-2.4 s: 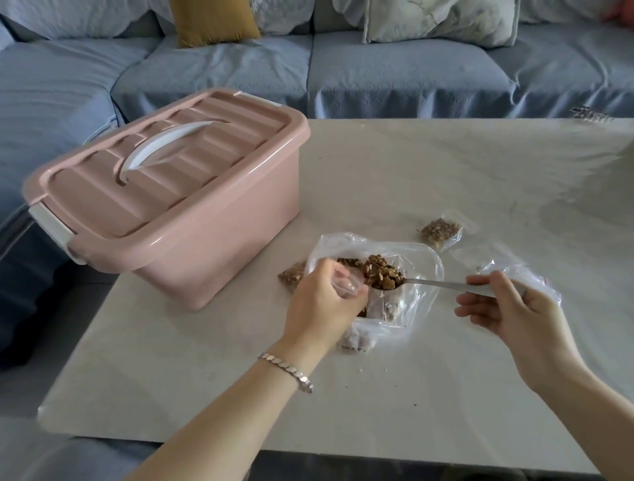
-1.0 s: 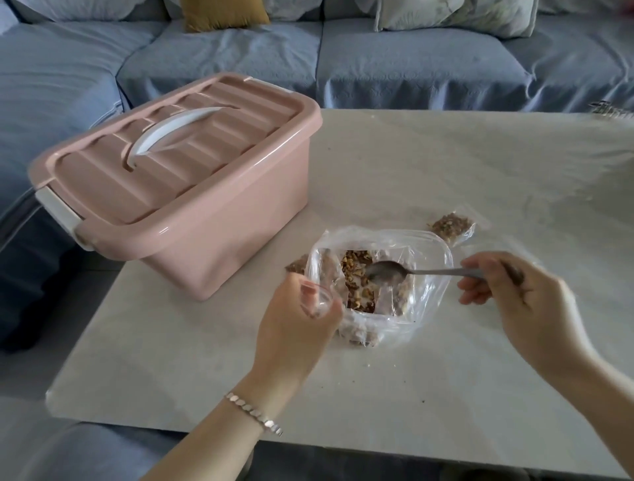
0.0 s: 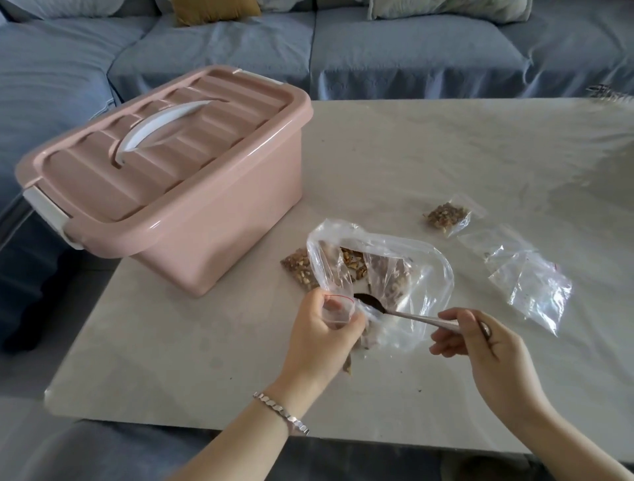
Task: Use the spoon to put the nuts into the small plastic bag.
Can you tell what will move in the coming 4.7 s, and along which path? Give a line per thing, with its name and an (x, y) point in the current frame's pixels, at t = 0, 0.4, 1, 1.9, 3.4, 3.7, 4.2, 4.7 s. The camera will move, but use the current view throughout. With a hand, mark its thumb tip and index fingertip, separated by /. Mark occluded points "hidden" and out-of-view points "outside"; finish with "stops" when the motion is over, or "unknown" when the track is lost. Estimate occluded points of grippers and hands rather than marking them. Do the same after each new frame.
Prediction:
metal spoon: (416, 317) (418, 306) (440, 271) (413, 226) (410, 310) (416, 310) (445, 272) (433, 258)
small clear zip bag: (338, 312) (314, 304) (344, 293) (350, 288) (330, 309) (328, 307) (343, 279) (362, 292)
left hand: (363, 310)/(351, 306) (337, 301)/(325, 295) (365, 292)/(348, 275) (373, 287)/(351, 278) (351, 308)/(334, 305) (346, 307)/(333, 302) (363, 279)/(348, 264) (381, 296)/(361, 280)
right hand: (460, 312)/(436, 321) (475, 298)/(449, 307) (511, 249)/(483, 265) (437, 163)/(429, 208) (445, 300)/(424, 310) (466, 300)/(443, 311) (518, 254)/(491, 268) (482, 202)/(460, 239)

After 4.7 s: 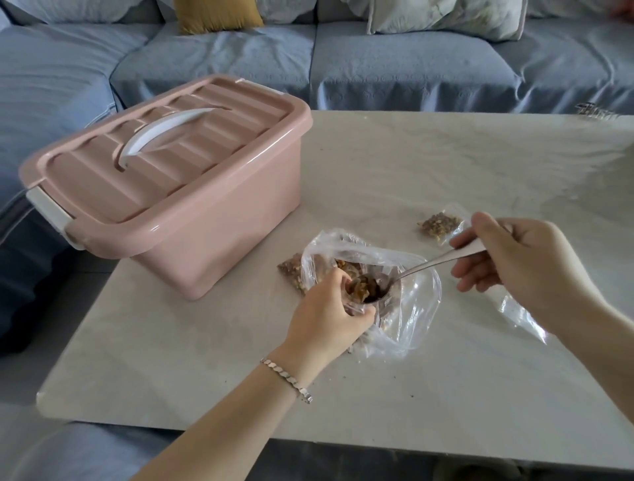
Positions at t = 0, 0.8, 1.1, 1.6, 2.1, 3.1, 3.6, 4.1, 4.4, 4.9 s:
metal spoon: (426, 265) (441, 260) (405, 294) (420, 303) (451, 263) (429, 283) (416, 329) (425, 327) (432, 325) (432, 325)
small clear zip bag: (358, 298) (320, 300) (316, 313) (313, 307) (353, 292) (328, 291) (332, 294) (367, 301) (404, 290) (436, 223)
left hand: (376, 301)/(356, 286) (342, 297)/(324, 288) (339, 310)/(321, 303) (334, 303)/(318, 293) (370, 291)/(352, 280) (349, 289)/(331, 276) (354, 293)/(332, 280) (400, 306)/(368, 287) (424, 313)/(400, 257) (347, 297)/(351, 297)
right hand: (473, 212)/(452, 247) (515, 233)/(470, 249) (440, 287)/(421, 296) (486, 291)/(459, 304) (534, 227)/(496, 254) (496, 300)/(461, 291) (440, 348)/(432, 343) (361, 314)/(362, 317) (421, 287)/(420, 294) (451, 207)/(451, 216)

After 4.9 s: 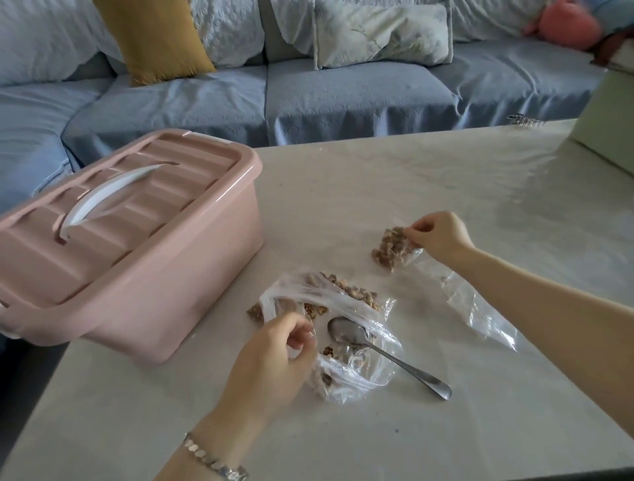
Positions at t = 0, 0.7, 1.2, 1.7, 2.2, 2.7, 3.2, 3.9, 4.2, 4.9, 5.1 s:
small clear zip bag: hidden (490, 303) (490, 299) (336, 325) (343, 351) (335, 337) (332, 351) (338, 361) (350, 363) (340, 389) (334, 381)
left hand: (314, 339)/(318, 338) (331, 346)/(333, 344) (336, 345)/(340, 345) (336, 318)/(351, 326) (337, 355)/(345, 360) (322, 333)/(312, 319) (338, 347)/(345, 374) (337, 364)/(356, 376) (341, 368)/(358, 376) (325, 386)/(326, 410) (330, 382)/(305, 411)
right hand: (407, 229)/(409, 237) (475, 322)/(480, 315) (492, 297)/(483, 310) (354, 373)/(337, 340) (352, 351)/(337, 342) (354, 332)/(346, 342) (330, 363)/(332, 374) (328, 385)/(336, 395) (343, 381)/(344, 393) (352, 392)/(348, 384) (352, 387)/(323, 389)

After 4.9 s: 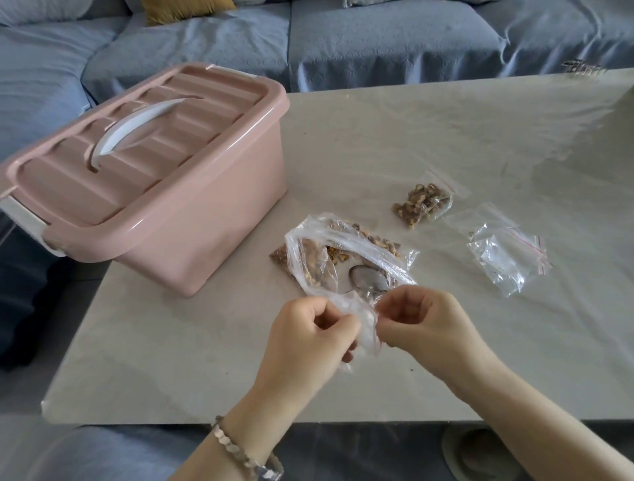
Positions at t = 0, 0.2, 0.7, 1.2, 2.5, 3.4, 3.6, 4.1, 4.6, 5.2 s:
metal spoon: (371, 281) (371, 281) (371, 281) (371, 281) (365, 232) (390, 274) (385, 277) (416, 270) (440, 228) (397, 232)
small clear zip bag: (364, 325) (357, 318) (371, 330) (361, 332) (293, 279) (307, 285) (312, 286) (329, 265) (346, 278) (353, 276)
left hand: (349, 320)/(350, 341) (355, 316)/(331, 339) (401, 347)/(377, 308) (382, 335)/(358, 311) (317, 262)/(299, 265) (332, 279)/(317, 277) (335, 284)/(318, 281) (371, 263)/(336, 253) (374, 282)/(344, 273) (382, 278)/(343, 264)
right hand: (375, 328)/(372, 319) (376, 323)/(347, 323) (377, 311)/(348, 309) (363, 344)/(327, 322) (387, 237)/(376, 237) (429, 256)/(414, 266) (423, 262)/(405, 276) (466, 250)/(445, 260) (504, 199)/(480, 213) (429, 184)/(413, 216)

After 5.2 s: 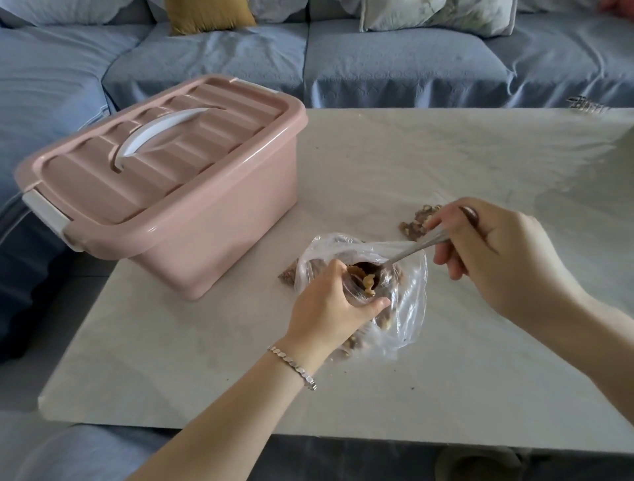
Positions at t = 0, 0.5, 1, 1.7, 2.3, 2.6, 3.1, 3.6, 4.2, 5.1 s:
metal spoon: (411, 250) (424, 268) (418, 289) (412, 306) (451, 262) (422, 266) (437, 261) (418, 308) (421, 307) (420, 272)
small clear zip bag: (361, 291) (306, 303) (335, 321) (318, 316) (350, 286) (356, 295) (315, 299) (336, 329) (319, 312) (357, 305)
left hand: (389, 294)/(351, 278) (342, 299)/(312, 297) (363, 318)/(330, 316) (347, 312)/(325, 310) (377, 288)/(350, 280) (381, 297)/(350, 279) (344, 297)/(321, 291) (365, 326)/(345, 319) (351, 307)/(328, 298) (383, 307)/(353, 290)
right hand: (443, 206)/(426, 236) (478, 246)/(454, 260) (464, 296)/(440, 289) (463, 300)/(443, 306) (526, 240)/(502, 253) (475, 224)/(453, 248) (500, 232)/(469, 248) (465, 300)/(443, 305) (481, 299)/(458, 306) (466, 231)/(445, 256)

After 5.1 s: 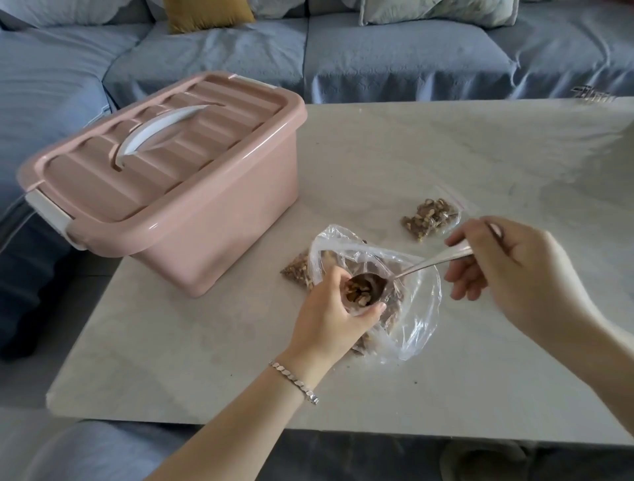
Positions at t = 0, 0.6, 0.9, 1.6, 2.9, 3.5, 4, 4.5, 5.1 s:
metal spoon: (421, 266) (408, 289) (435, 274) (419, 320) (419, 270) (425, 304) (409, 317) stops
small clear zip bag: (359, 300) (351, 307) (311, 308) (341, 328) (351, 300) (330, 291) (363, 304) (421, 286) (436, 223)
left hand: (385, 302)/(354, 285) (376, 304)/(350, 292) (341, 301)/(317, 293) (363, 323)/(342, 314) (377, 299)/(351, 287) (358, 289)/(334, 277) (403, 306)/(369, 289) (405, 312)/(378, 272) (368, 300)/(368, 302)
right hand: (468, 223)/(446, 249) (454, 273)/(425, 280) (488, 260)/(460, 268) (466, 305)/(445, 318) (469, 232)/(447, 259) (475, 299)/(455, 303) (403, 314)/(398, 303) (445, 275)/(445, 278) (475, 212)/(464, 197)

